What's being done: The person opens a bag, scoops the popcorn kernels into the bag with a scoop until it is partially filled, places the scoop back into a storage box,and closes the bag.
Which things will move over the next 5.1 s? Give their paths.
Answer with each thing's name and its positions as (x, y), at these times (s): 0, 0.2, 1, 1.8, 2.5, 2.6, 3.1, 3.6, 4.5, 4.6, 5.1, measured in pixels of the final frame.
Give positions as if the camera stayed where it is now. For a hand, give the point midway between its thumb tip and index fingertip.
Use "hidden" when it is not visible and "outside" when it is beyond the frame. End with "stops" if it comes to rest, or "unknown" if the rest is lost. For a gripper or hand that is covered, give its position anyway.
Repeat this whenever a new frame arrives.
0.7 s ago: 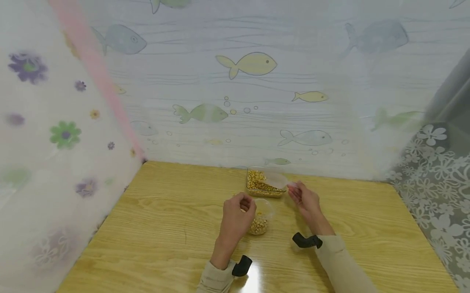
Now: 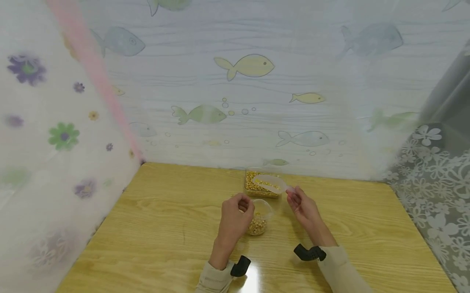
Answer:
translucent white plastic scoop: (272, 183) (272, 186) (277, 207) (280, 209) (279, 211) (279, 211) (291, 197) (287, 188) (274, 187) stops
small clear plastic zip bag: (258, 219) (259, 219) (261, 229) (260, 228) (259, 229) (259, 230) (260, 226) stops
right hand: (292, 186) (294, 188) (300, 201) (306, 202) (303, 199) (302, 199) (315, 188) (300, 182) (287, 182) stops

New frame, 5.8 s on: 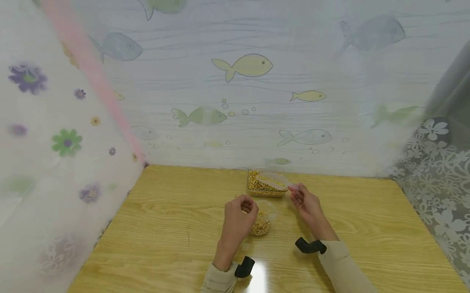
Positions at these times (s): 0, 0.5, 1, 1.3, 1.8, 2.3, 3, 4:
translucent white plastic scoop: (275, 181) (278, 184) (282, 192) (282, 196) (282, 200) (281, 201) (282, 202) (284, 178)
right hand: (295, 183) (299, 186) (302, 187) (303, 190) (304, 189) (304, 188) (304, 192) (291, 174)

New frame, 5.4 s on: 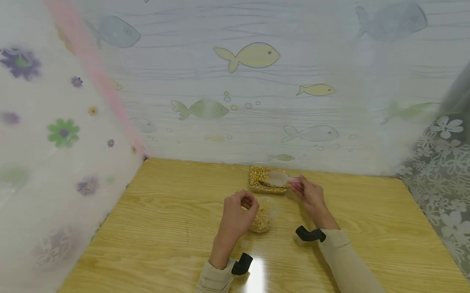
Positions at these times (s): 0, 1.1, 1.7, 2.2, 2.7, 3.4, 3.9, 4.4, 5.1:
translucent white plastic scoop: (280, 178) (279, 172) (281, 177) (284, 192) (283, 200) (281, 203) (282, 204) (296, 182) (287, 175)
right hand: (295, 176) (299, 174) (304, 178) (308, 186) (307, 193) (305, 192) (304, 194) (319, 176) (299, 168)

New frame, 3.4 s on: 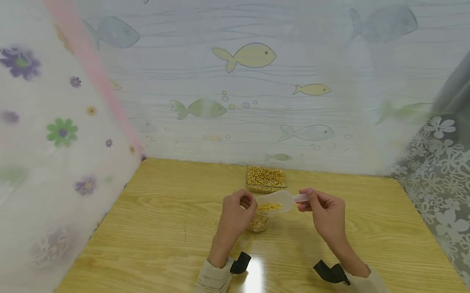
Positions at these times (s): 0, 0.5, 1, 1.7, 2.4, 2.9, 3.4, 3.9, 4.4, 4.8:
translucent white plastic scoop: (278, 202) (279, 203) (292, 180) (284, 174) (276, 177) (274, 179) (274, 177) (275, 174) (275, 180) (277, 184)
right hand: (301, 191) (301, 192) (315, 175) (295, 167) (289, 171) (289, 174) (290, 174) (292, 175) (295, 177) (296, 177)

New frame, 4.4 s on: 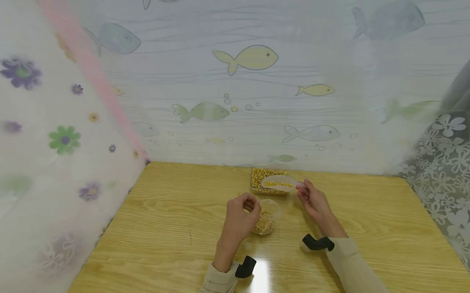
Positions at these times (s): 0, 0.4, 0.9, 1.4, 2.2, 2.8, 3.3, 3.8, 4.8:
translucent white plastic scoop: (281, 183) (282, 187) (287, 194) (288, 198) (287, 204) (298, 185) (293, 178) (283, 180) (274, 181)
right hand: (300, 180) (302, 180) (305, 182) (311, 183) (307, 188) (321, 176) (306, 170) (294, 173) (288, 180)

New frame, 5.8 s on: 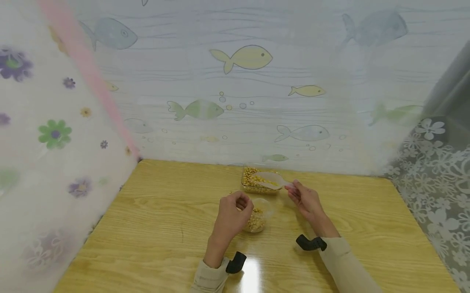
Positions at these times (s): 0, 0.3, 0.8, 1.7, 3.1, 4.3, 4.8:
translucent white plastic scoop: (271, 181) (272, 182) (275, 192) (279, 203) (272, 180) stops
right hand: (290, 182) (293, 182) (299, 183) (301, 187) (296, 171) (276, 209) (274, 207)

